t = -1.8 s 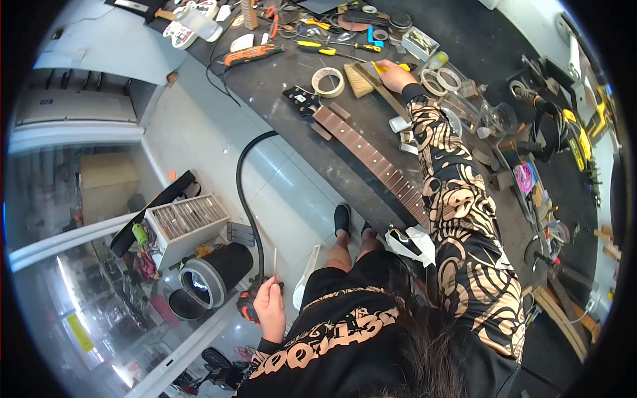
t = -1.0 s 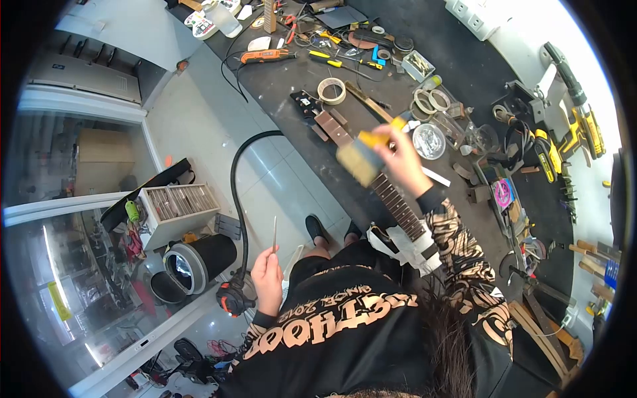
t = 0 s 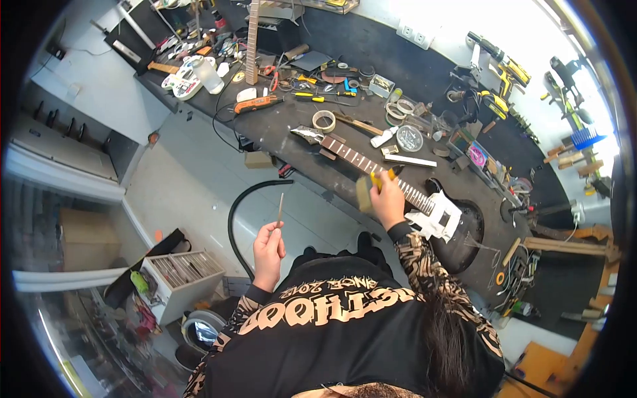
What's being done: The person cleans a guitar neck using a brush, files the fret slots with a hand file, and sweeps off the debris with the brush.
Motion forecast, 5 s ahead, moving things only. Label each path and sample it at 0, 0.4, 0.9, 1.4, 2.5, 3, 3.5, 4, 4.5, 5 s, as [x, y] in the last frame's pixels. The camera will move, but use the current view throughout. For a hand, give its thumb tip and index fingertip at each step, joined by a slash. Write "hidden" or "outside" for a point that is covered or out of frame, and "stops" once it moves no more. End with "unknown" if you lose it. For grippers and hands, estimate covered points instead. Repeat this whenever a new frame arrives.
yellow-handled paintbrush: [373, 184] [388, 190] [379, 190] [407, 128] stops
thin metal hand file: [280, 215] [273, 214] [304, 191] [312, 179] [328, 165] [314, 154] [315, 155] [321, 164] [302, 160] [307, 176]
long narrow wooden brush: [358, 124] [358, 124] [358, 124] [358, 124] [339, 166] [343, 176] [347, 177] [359, 168] [375, 154] [372, 129]
left hand: [277, 229]/[283, 225] [268, 224]/[276, 222] [297, 197]/[306, 197] [310, 188]/[315, 186] [321, 172]/[328, 172] [309, 167]/[314, 168] [309, 168]/[314, 168] [314, 173]/[318, 173] [296, 173]/[302, 171] [303, 195]/[312, 192]
right hand: [375, 186]/[378, 177] [394, 189]/[399, 180] [391, 189]/[392, 184] [417, 154]/[420, 142] [362, 172]/[361, 184] [366, 180]/[365, 192] [370, 180]/[369, 192] [381, 174]/[379, 186] [391, 160]/[393, 163] [337, 189]/[331, 186]

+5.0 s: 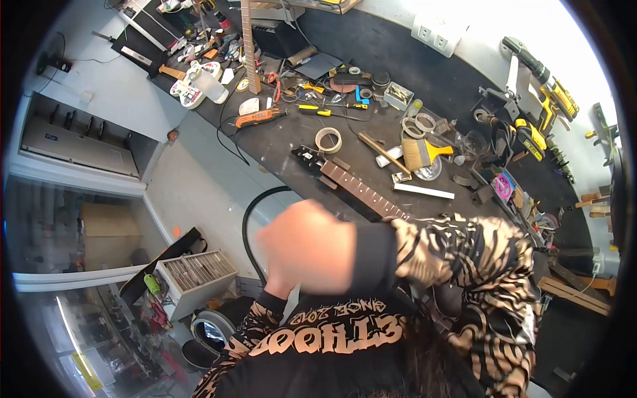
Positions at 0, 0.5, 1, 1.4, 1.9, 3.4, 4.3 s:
thin metal hand file: [292, 221] [300, 232] [306, 230] hidden hidden hidden hidden
left hand: [288, 240]/[298, 236] [294, 246]/[303, 244] [302, 244]/[311, 242] [303, 240]/[312, 239] [224, 205]/[233, 219] [74, 86]/[97, 98] [49, 121]/[70, 118]
right hand: [300, 269]/[294, 264] [264, 336]/[258, 334] [248, 346]/[243, 344] [240, 359]/[236, 355] [286, 259]/[286, 253] unknown

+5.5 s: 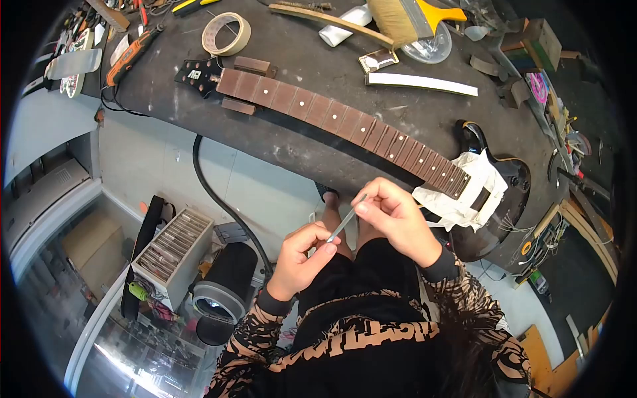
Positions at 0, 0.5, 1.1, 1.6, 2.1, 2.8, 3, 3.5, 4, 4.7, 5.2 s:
thin metal hand file: [339, 228] [306, 185] [342, 139] [359, 141] [359, 148] [355, 156] [371, 122] [361, 143] [353, 162] [352, 163] [370, 126]
left hand: [332, 245]/[335, 243] [299, 206]/[309, 189] [333, 170]/[331, 145] [343, 171]/[351, 146] [338, 176]/[351, 157] [338, 187]/[350, 160] [353, 159]/[367, 128] [342, 176]/[357, 150] [334, 193]/[347, 166] [337, 190]/[348, 165] [351, 163]/[365, 134]
right hand: [358, 208]/[356, 206] [379, 164]/[377, 134] [395, 150]/[394, 118] [383, 161]/[379, 133] stops

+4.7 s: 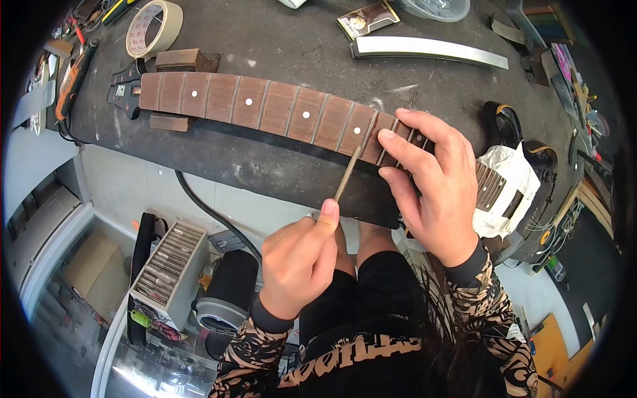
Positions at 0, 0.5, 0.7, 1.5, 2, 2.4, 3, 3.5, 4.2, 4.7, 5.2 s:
thin metal hand file: [344, 182] [368, 123] [344, 183] [347, 175] [365, 129] [343, 187] [369, 120] [348, 173] [366, 128] [340, 194] [369, 123]
left hand: [325, 222]/[338, 190] [342, 184]/[360, 138] [328, 221]/[339, 186] [327, 220]/[340, 185] [341, 182]/[357, 154] [318, 226]/[331, 203] [342, 188]/[357, 147] [324, 221]/[336, 191] [337, 180]/[356, 150] [320, 234]/[330, 206] [338, 184]/[357, 152]

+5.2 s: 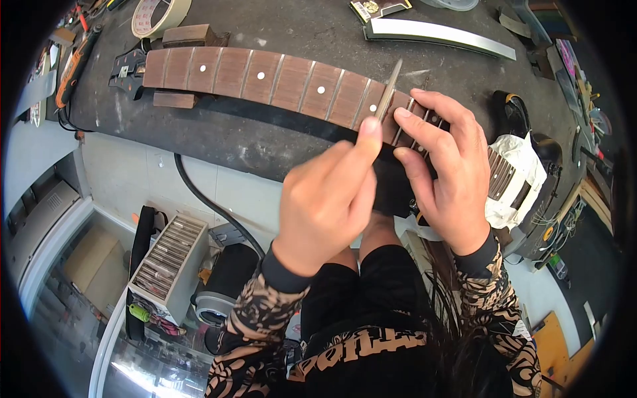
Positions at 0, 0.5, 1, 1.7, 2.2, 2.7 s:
thin metal hand file: [384, 101] [351, 175] [360, 156] [284, 280] [279, 338] [285, 332]
left hand: [351, 165]/[374, 129] [325, 212]/[341, 189] [335, 205]/[352, 164] [291, 309]/[283, 293] [289, 347]/[279, 339] [294, 343]/[285, 334]
right hand: [404, 153]/[402, 114] [404, 155]/[403, 112] [404, 156]/[404, 112] [470, 95]/[478, 53] outside unknown

